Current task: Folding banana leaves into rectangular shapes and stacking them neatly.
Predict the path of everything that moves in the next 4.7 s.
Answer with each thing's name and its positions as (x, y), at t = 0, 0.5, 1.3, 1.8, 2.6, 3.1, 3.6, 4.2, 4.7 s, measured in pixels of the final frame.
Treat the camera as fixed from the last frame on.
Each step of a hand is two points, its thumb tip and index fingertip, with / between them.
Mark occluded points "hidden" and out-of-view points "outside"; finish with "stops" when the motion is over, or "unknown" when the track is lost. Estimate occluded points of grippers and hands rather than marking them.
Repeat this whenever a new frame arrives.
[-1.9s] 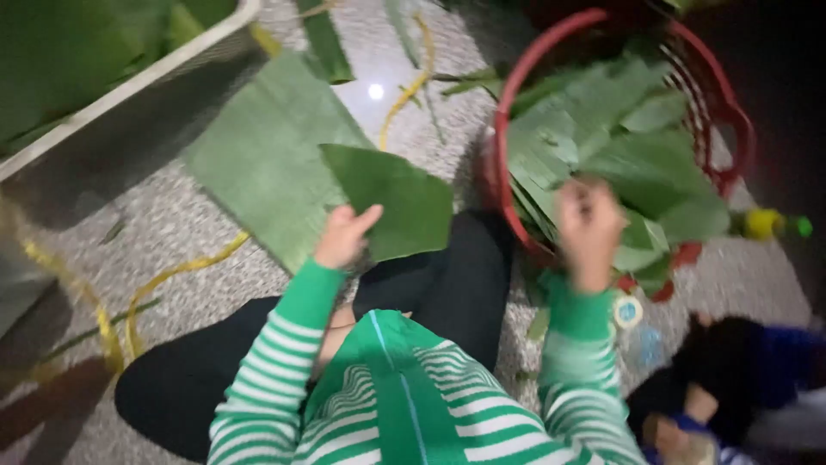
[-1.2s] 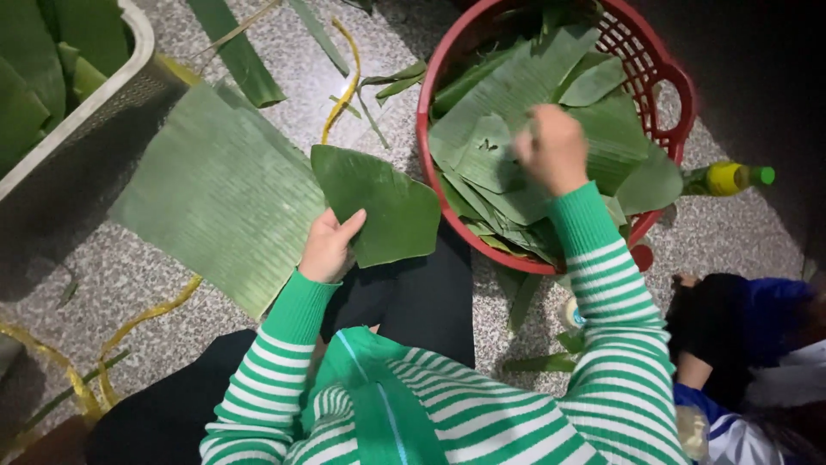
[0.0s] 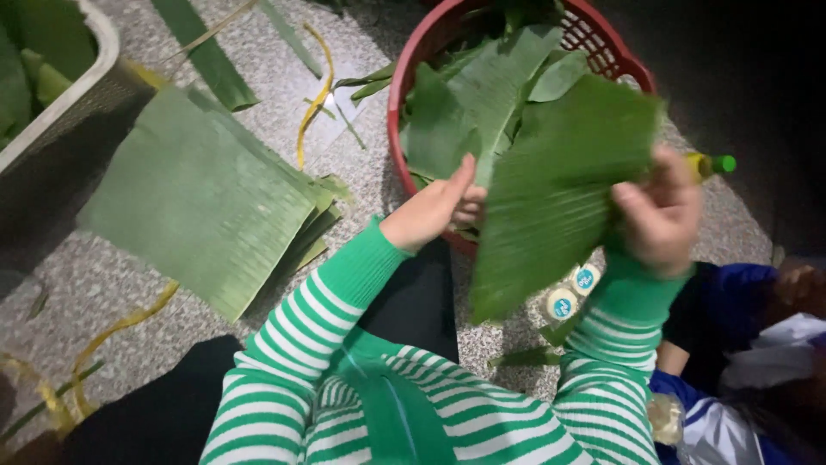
dark glossy banana leaf piece: (561, 187) (336, 210) (274, 346) (207, 265) (245, 379) (216, 205) (201, 203) (221, 188) (192, 192)
large pale square banana leaf: (200, 200) (200, 200) (200, 200) (200, 200) (200, 200) (200, 200) (200, 200) (188, 173) (189, 190)
left hand: (466, 158)/(469, 220) (274, 177)/(284, 157) (271, 302)/(281, 292) (160, 251)/(168, 254) (240, 361)/(245, 344) (185, 214)/(182, 215) (207, 200)/(202, 181) (270, 206)/(214, 163) (243, 190)/(190, 154)
right hand: (620, 196)/(644, 147) (410, 180)/(407, 126) (308, 275)/(303, 264) (297, 242)/(292, 238) (311, 365)/(266, 317) (260, 171)/(265, 164) (257, 178)/(263, 170) (296, 200)/(308, 180) (540, 157)/(546, 158)

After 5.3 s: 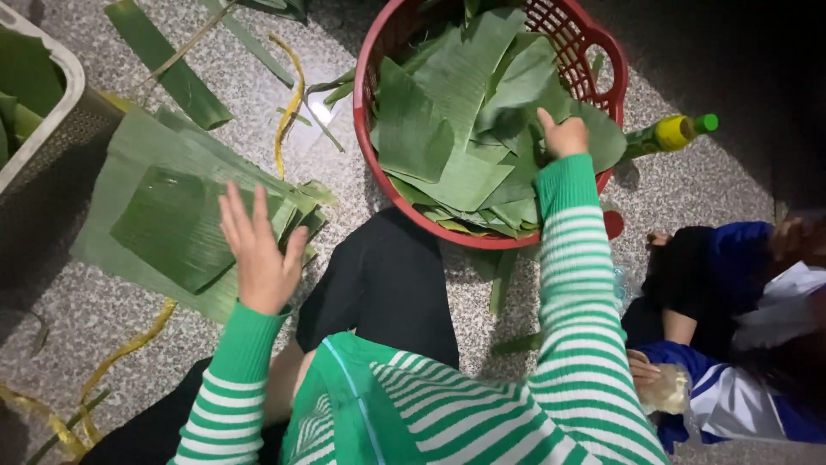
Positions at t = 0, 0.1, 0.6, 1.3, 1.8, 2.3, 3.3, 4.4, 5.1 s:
pale green banana leaf piece: (465, 71) (465, 71) (556, 111) (362, 270) (396, 280) (404, 280) (425, 273) (174, 203) (207, 212)
left hand: (307, 226)/(259, 182) (313, 225)/(271, 183) (367, 249)/(366, 211) (288, 293)/(281, 278) (366, 344)/(361, 349) (374, 325)/(355, 336) (434, 353)/(431, 311) (102, 299)/(98, 281) (142, 225)/(140, 215)
right hand: (536, 111)/(561, 126) (547, 113)/(553, 113) (587, 184)/(614, 155) (402, 264)/(397, 260) (431, 316)/(423, 308) (431, 305)/(447, 308) (451, 313)/(465, 291) (232, 221)/(232, 203) (249, 205)/(247, 199)

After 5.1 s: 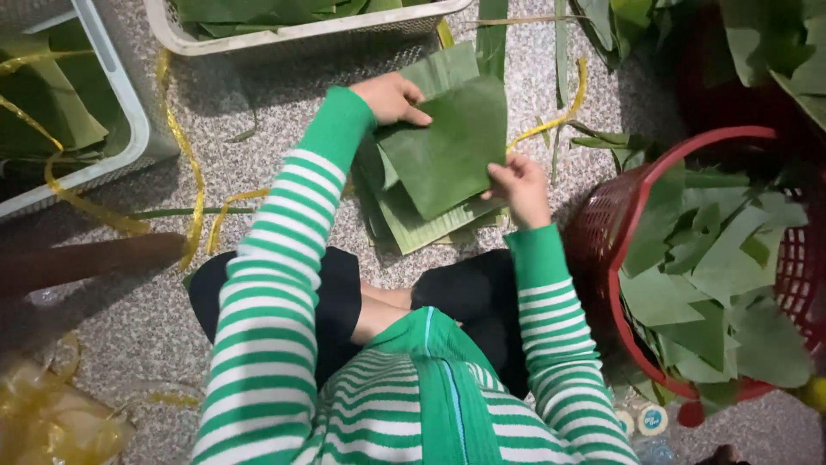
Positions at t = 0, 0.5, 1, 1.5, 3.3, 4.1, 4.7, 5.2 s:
pale green banana leaf piece: (448, 145) (436, 153) (432, 143) (430, 133) (430, 140) stops
green banana leaf piece with yellow edge: hidden hidden hidden hidden outside (525, 280) (515, 289) (517, 299)
large pale square banana leaf: (429, 155) (429, 155) (423, 125) (432, 122) (426, 141) stops
left hand: (422, 123)/(419, 114) (412, 123)/(406, 102) (441, 181)/(442, 153) (435, 174)/(433, 129) (621, 269)/(647, 207) (491, 288)/(474, 312) (499, 315)/(490, 302) (494, 322)/(482, 308)
right hand: (493, 168)/(493, 162) (470, 176)/(475, 179) (454, 143)/(464, 115) (452, 169)/(474, 123) outside (529, 322)/(532, 303) (552, 333)/(574, 322) (556, 339)/(555, 350)

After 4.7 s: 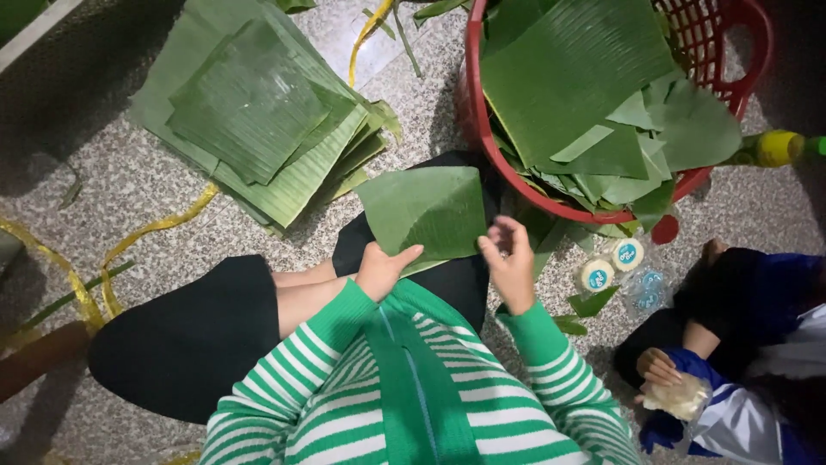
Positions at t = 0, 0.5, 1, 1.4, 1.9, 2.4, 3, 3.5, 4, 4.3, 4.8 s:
green banana leaf piece with yellow edge: (429, 216) (435, 225) (414, 197) (352, 272) (308, 355) (139, 414) (164, 377) (164, 381) (161, 372) (165, 360) (253, 142)
left hand: (421, 251)/(412, 240) (422, 258)/(411, 248) (412, 234)/(403, 231) (370, 333)/(296, 253) (289, 386)/(247, 401) outside (195, 346)/(149, 341) (190, 350)/(150, 344) (186, 353)/(143, 344) (179, 354)/(96, 366) (222, 160)/(190, 143)
right hand: (481, 241)/(498, 219) (485, 246)/(490, 256) (419, 289)/(425, 221) (401, 252)/(376, 249) (331, 332)/(332, 336) (172, 347)/(194, 338) (117, 305)/(132, 308) (179, 255)/(178, 253) (137, 303)/(155, 282) (227, 362)/(223, 344) (255, 93)/(250, 64)

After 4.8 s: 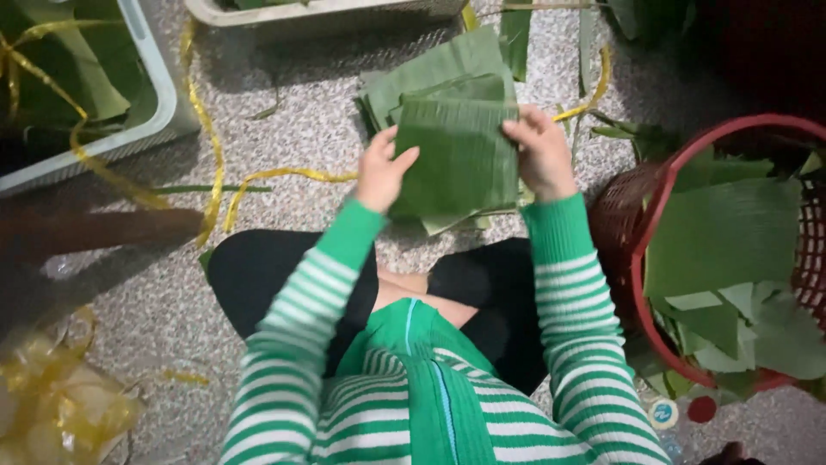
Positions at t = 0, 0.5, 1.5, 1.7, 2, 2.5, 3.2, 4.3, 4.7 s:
green banana leaf piece with yellow edge: (456, 158) (454, 132) (423, 125) (416, 124) (445, 120) (470, 130) stops
long ribbed banana leaf piece: (720, 235) (720, 235) (720, 235) (720, 235) (720, 235) (701, 228) (568, 306) (542, 298) (539, 307)
large pale square banana leaf: (439, 84) (439, 84) (439, 111) (432, 113) (450, 129) stops
left hand: (419, 156)/(398, 130) (443, 144)/(439, 111) (449, 170)/(452, 134) (413, 140)/(441, 126) (443, 151)/(449, 117) (478, 132)/(473, 86) (507, 326)/(527, 327) (507, 326)/(504, 321) (502, 325)/(505, 321)
right hand: (497, 129)/(502, 108) (479, 115)/(485, 94) (457, 137)/(453, 117) (430, 147)/(433, 119) (536, 199)/(538, 179) (803, 261)/(808, 267) (544, 393)/(555, 337) (545, 368)/(553, 354) (558, 362)/(557, 354)

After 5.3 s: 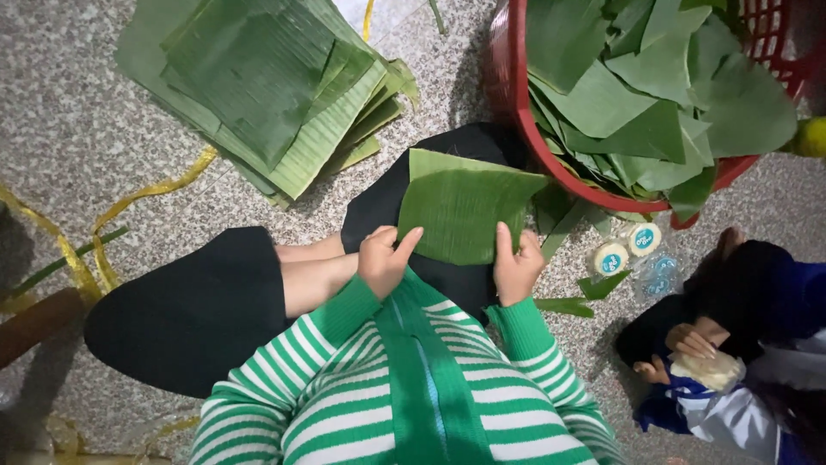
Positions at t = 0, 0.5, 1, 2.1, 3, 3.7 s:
long ribbed banana leaf piece: (465, 209) (461, 198) (461, 192) (279, 80) (288, 76) (236, 78)
large pale square banana leaf: (252, 80) (252, 80) (252, 80) (252, 80) (252, 80) (230, 62)
left hand: (420, 231)/(393, 256) (456, 229)/(457, 215) (460, 237)/(462, 196) (278, 129)/(268, 159) (315, 92)/(294, 51) (303, 97)/(291, 67)
right hand: (504, 227)/(505, 240) (458, 227)/(487, 207) (464, 232)/(482, 193) (317, 44)/(319, 25) (325, 43)/(347, 20) (274, 105)/(249, 32)

